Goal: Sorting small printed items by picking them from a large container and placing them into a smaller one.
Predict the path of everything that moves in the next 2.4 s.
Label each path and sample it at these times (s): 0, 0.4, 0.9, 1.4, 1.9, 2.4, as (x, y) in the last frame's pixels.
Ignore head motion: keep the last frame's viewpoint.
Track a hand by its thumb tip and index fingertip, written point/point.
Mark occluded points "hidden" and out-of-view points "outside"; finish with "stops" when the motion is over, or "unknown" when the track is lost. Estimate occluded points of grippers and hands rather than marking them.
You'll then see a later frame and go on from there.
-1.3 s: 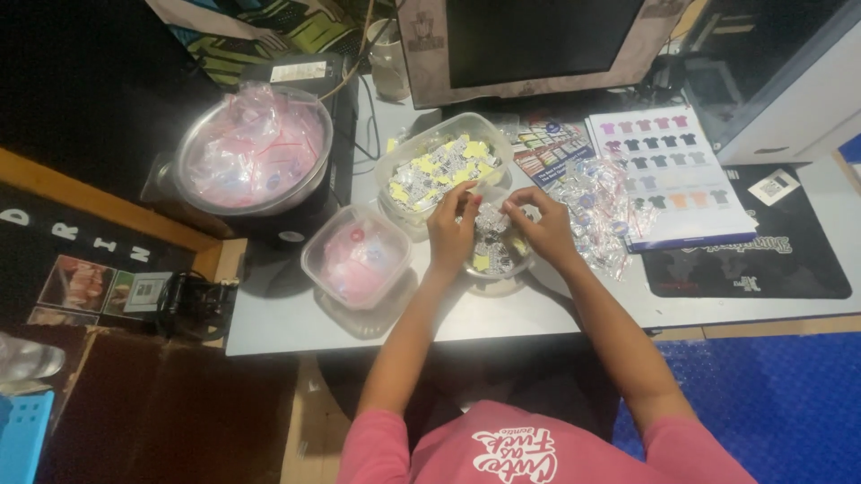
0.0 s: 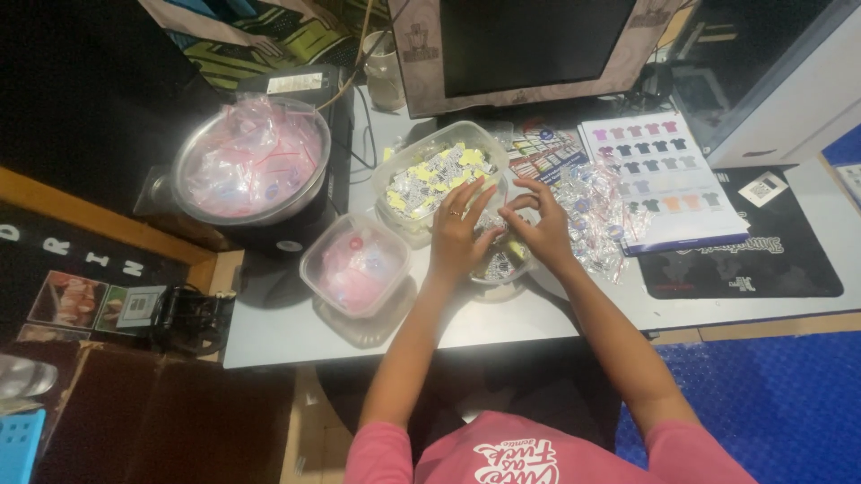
right hand: (500, 214)/(513, 183) (493, 223)/(502, 193) (491, 221)/(495, 214) (495, 214)/(497, 210) (502, 209)/(502, 213) (486, 229)/(492, 219)

